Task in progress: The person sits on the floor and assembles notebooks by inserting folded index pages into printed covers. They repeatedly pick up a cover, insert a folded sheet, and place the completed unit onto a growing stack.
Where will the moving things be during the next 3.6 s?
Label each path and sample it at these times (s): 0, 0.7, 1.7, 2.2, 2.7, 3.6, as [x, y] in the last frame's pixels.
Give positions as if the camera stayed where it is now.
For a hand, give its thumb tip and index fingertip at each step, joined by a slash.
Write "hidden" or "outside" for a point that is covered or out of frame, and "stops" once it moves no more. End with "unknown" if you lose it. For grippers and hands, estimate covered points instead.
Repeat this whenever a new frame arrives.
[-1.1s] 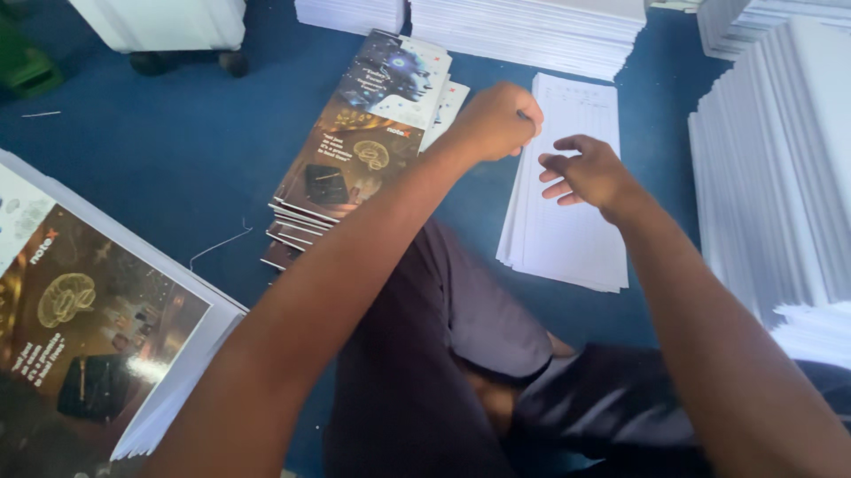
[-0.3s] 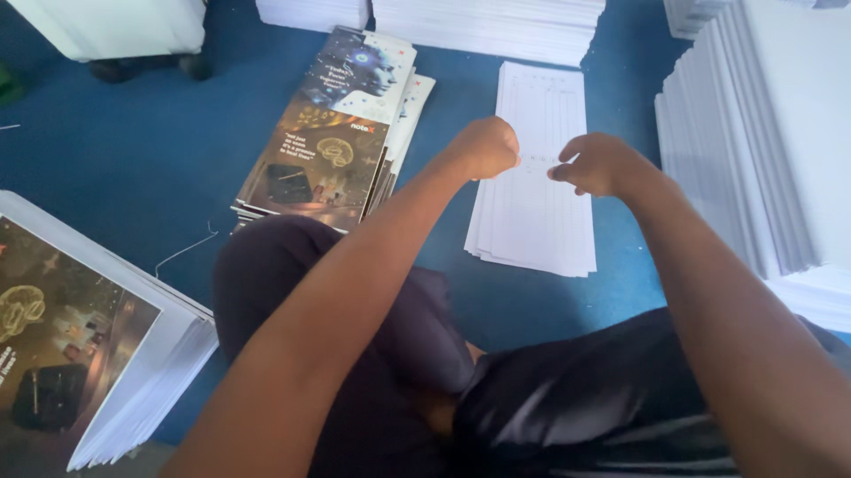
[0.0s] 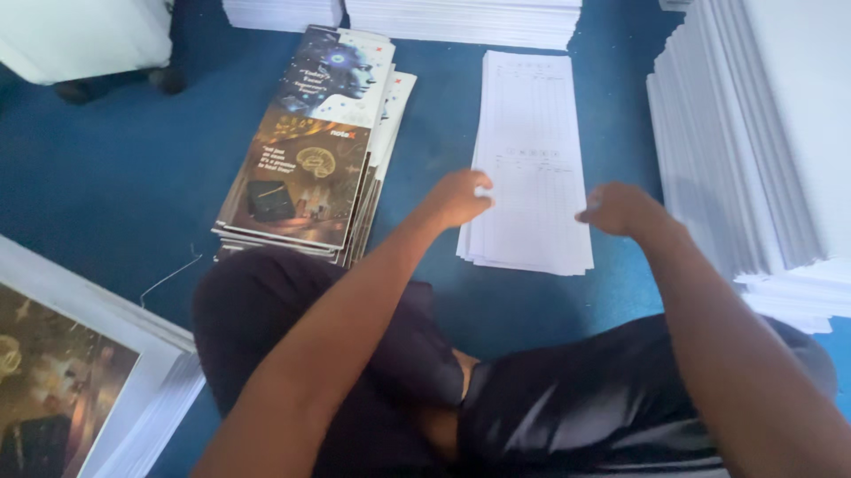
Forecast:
folded white index sheet: [528, 159] [528, 159] [533, 135] [529, 124] [527, 123] [533, 136]
left hand: [493, 200]/[490, 185] [507, 274]/[511, 232] [528, 261]/[512, 230] [536, 222]/[516, 208] [526, 206]/[521, 211] [469, 170]/[459, 176]
right hand: [579, 214]/[594, 202] [583, 250]/[603, 234] [569, 218]/[573, 224] [528, 213]/[540, 222] [526, 208]/[530, 219] [599, 205]/[603, 198]

